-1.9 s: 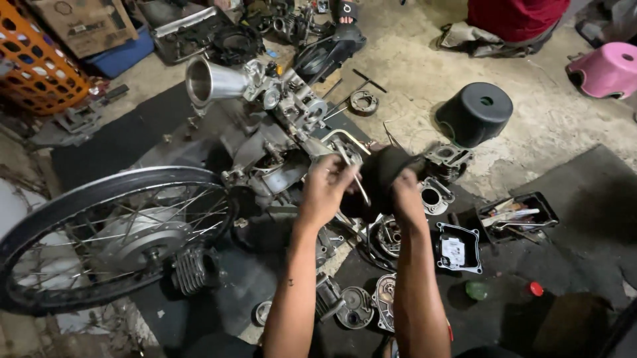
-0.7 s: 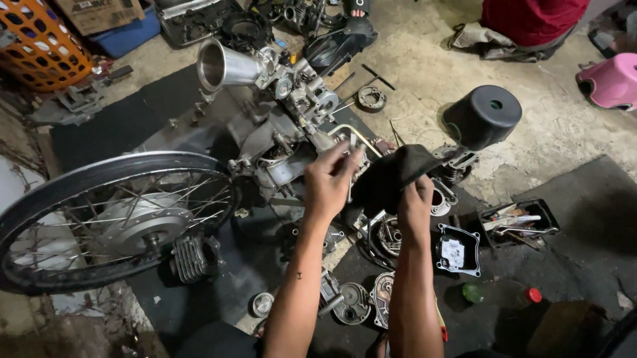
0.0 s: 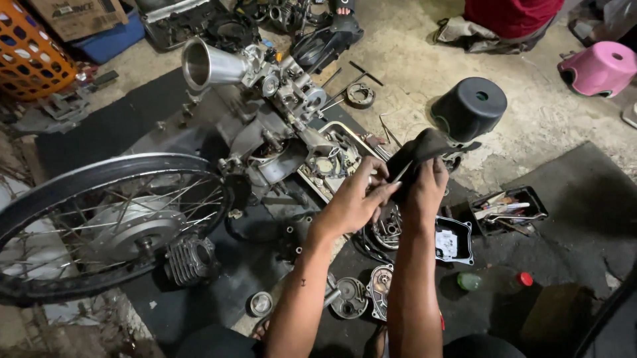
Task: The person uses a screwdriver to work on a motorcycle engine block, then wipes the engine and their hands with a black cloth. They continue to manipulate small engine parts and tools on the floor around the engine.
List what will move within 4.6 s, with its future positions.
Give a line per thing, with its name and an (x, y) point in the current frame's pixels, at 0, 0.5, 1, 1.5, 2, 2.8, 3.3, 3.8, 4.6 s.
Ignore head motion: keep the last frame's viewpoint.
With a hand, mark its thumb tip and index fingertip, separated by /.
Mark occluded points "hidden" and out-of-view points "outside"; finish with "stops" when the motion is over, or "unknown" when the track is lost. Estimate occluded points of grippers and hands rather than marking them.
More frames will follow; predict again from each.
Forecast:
black cloth: (420, 157) (416, 162) (407, 162) (401, 161) (399, 161) (411, 159) (415, 160) (409, 160) (404, 162)
long thin metal rod: (395, 181) (385, 177) (383, 177) (377, 177) (376, 183) (389, 188) (392, 188) (389, 200) (382, 190)
left hand: (392, 187)/(387, 175) (387, 178)/(386, 180) (388, 183)/(385, 184) (381, 181)/(383, 184) (384, 186)/(383, 183) (393, 186)/(399, 197) (393, 186)/(400, 202) (394, 194)/(402, 198) (391, 189)/(391, 191)
right hand: (426, 152)/(414, 151) (419, 158)/(417, 160) (413, 156)/(409, 166) (405, 157)/(403, 161) (407, 152)/(402, 162) (418, 156)/(409, 158) (422, 157)/(410, 163) (416, 161)/(407, 170) (407, 161)/(403, 172)

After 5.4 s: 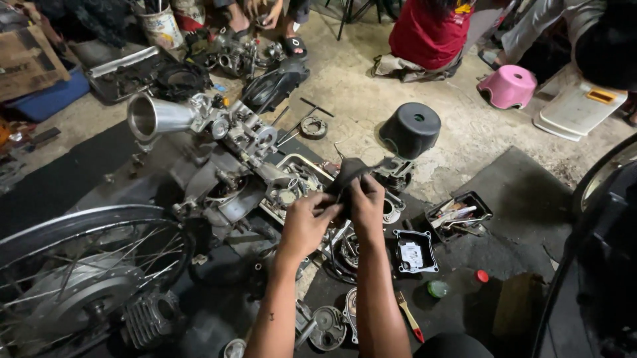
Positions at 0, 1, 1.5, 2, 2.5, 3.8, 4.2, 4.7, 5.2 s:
black cloth: (349, 179) (340, 179) (336, 183) (336, 184) (336, 183) (342, 181) (313, 218) (343, 187) (388, 182)
long thin metal rod: (334, 209) (329, 217) (326, 217) (328, 221) (325, 218) (318, 204) (284, 178) (304, 194) (331, 213)
left hand: (339, 210)/(334, 202) (336, 207)/(334, 204) (332, 207)/(333, 203) (331, 210)/(332, 204) (331, 209)/(333, 205) (322, 199)/(324, 196) (291, 179)/(286, 178) (307, 184)/(301, 184) (335, 204)/(333, 202)
right hand: (348, 178)/(347, 189) (342, 175)/(338, 177) (343, 178)/(339, 186) (335, 175)/(332, 182) (338, 179)/(338, 194) (344, 179)/(338, 185) (312, 214)/(315, 222) (346, 183)/(344, 194) (396, 159)/(397, 156)

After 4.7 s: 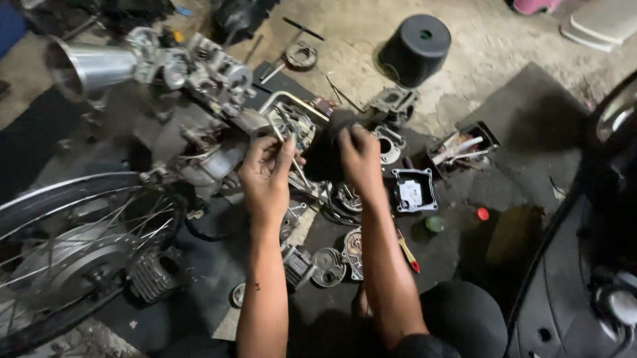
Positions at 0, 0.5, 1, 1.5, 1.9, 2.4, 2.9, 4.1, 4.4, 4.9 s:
black cloth: (336, 139) (389, 123) (387, 136) stops
long thin metal rod: (290, 154) (325, 170) (285, 174) (260, 165) (249, 145) (253, 138) (240, 129) (292, 162) stops
left hand: (292, 142)/(286, 141) (328, 160)/(326, 156) (285, 168)/(279, 164) (262, 162)/(255, 159) (247, 139)/(243, 135) (247, 129)/(249, 127) (232, 141)/(243, 136) (291, 152)/(292, 152) (288, 157)/(288, 156) (296, 154)/(297, 153)
right hand: (340, 133)/(339, 145) (399, 94)/(400, 90) (346, 161)/(350, 155) (279, 185)/(279, 190) (267, 170)/(267, 169) (272, 163)/(272, 159) (239, 130)/(242, 132) (376, 195)/(379, 195) (358, 174)/(352, 163) (385, 152)/(387, 156)

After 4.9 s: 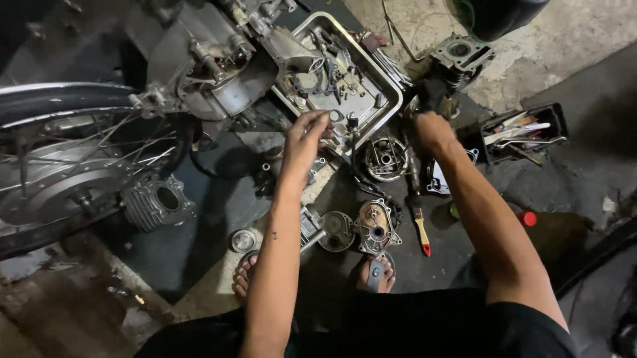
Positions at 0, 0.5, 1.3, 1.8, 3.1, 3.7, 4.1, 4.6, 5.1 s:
long thin metal rod: (320, 125) (350, 141) (301, 111) (303, 93) (297, 97) (313, 128) (321, 127) (324, 136) (311, 136)
left hand: (326, 116)/(326, 113) (361, 150)/(352, 131) (305, 108)/(292, 100) (309, 96)/(295, 88) (305, 114)/(294, 103) (324, 123)/(320, 115) (331, 123)/(326, 117) (333, 131)/(329, 124) (321, 138)/(321, 134)
right hand: (423, 127)/(423, 132) (371, 118)/(373, 117) (321, 140)/(326, 142) (321, 126)/(319, 126) (298, 72)/(303, 68) (382, 154)/(383, 148) (378, 160)/(375, 153) (364, 126)/(361, 116) (311, 128)/(314, 131)

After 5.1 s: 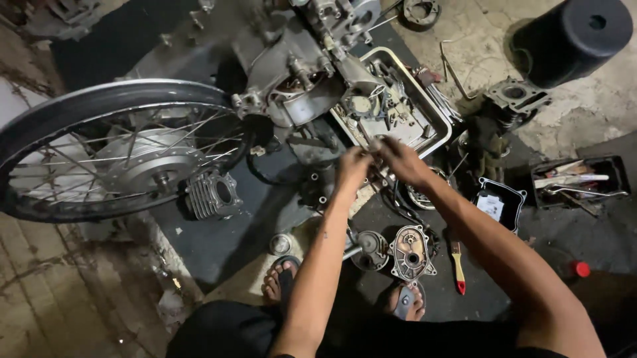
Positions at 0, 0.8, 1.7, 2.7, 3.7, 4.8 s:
long thin metal rod: (366, 155) (336, 151) (327, 148) (328, 143) (329, 148) (347, 162)
left hand: (375, 158)/(374, 156) (342, 148)/(340, 152) (331, 145)/(329, 149) (324, 144)/(326, 146) (322, 146)/(325, 148) (346, 149)/(346, 149)
right hand: (370, 146)/(371, 150) (355, 168)/(360, 168) (340, 170)/(344, 168) (344, 163)/(337, 150) (338, 149)/(333, 128) (451, 179)/(452, 174)

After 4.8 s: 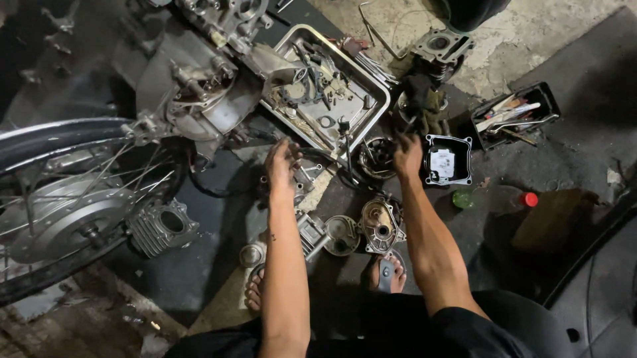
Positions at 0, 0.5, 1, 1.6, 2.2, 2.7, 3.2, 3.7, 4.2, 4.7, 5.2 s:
long thin metal rod: (291, 154) (286, 149) (253, 143) (206, 154) (202, 152) (208, 159) (193, 152) (202, 154) (258, 145) (294, 139) (301, 138)
left hand: (285, 141)/(286, 141) (287, 137)/(289, 136) (243, 133)/(249, 133) (186, 137)/(197, 130) (182, 138)/(195, 130) (188, 134)/(208, 130) (172, 154)/(205, 150) (189, 152)/(207, 152) (242, 132)/(261, 138) (291, 123)/(297, 128) (304, 130)/(307, 131)
right hand: (398, 141)/(398, 136) (370, 118)/(375, 107) (274, 155)/(272, 153) (229, 170)/(221, 165) (218, 164)/(212, 160) (209, 179)/(199, 153) (197, 149)/(199, 133) (193, 135)/(197, 131) (326, 123)/(324, 129) (368, 152)/(369, 147) (367, 159)/(366, 147)

